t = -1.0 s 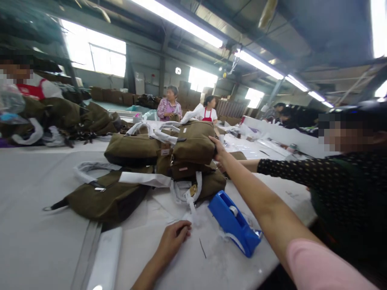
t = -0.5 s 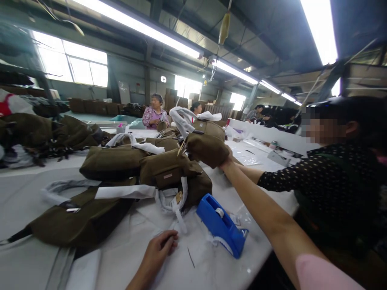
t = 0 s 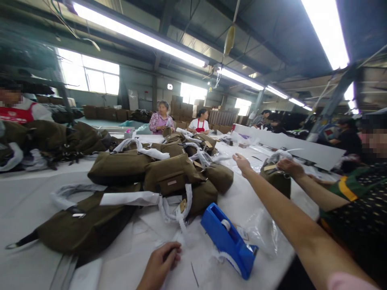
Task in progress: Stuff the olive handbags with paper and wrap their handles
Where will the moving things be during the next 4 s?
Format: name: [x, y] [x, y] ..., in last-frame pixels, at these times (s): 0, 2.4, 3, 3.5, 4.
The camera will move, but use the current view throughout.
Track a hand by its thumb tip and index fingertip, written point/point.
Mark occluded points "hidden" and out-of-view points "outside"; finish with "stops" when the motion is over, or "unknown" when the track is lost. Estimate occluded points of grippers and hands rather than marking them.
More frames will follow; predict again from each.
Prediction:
olive handbag with wrapped handles: [200, 197] [200, 197] [200, 197] [202, 171] [224, 124]

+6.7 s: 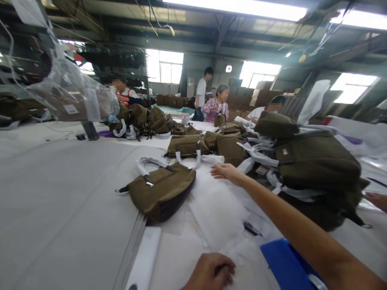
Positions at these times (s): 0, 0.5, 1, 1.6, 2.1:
olive handbag with wrapped handles: [162, 191] [162, 189] [213, 284] hidden outside
left hand: [228, 274]/[237, 272] [233, 271]/[235, 267] [147, 264]/[171, 250] unknown
right hand: [213, 163]/[214, 167] [191, 167]/[190, 168] [258, 224]/[246, 208] outside outside

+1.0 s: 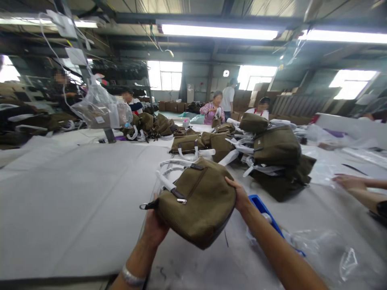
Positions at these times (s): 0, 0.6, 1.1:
olive handbag with wrapped handles: [197, 201] [210, 257] [219, 257]
left hand: [164, 194]/[176, 192] [207, 239]/[197, 216] [208, 254]/[202, 233]
right hand: [224, 178]/[220, 173] [221, 223]/[213, 203] [229, 238]/[221, 217]

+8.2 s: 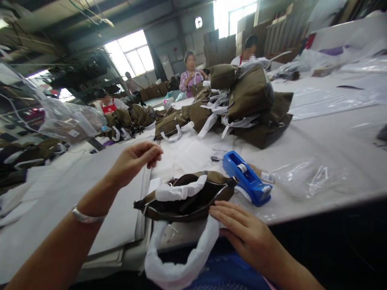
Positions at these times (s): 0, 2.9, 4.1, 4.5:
olive handbag with wrapped handles: [186, 200] [191, 247] [188, 251] [191, 240]
right hand: [223, 226]/[211, 213] [202, 281]/[199, 287] [195, 260]/[191, 255] [187, 251]/[183, 255]

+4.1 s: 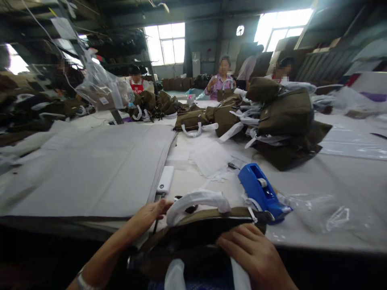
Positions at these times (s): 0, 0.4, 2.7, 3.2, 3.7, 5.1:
olive handbag with wrapped handles: [197, 242] [200, 231] [226, 199] stops
right hand: [228, 249]/[219, 243] [222, 238]/[214, 241] unknown

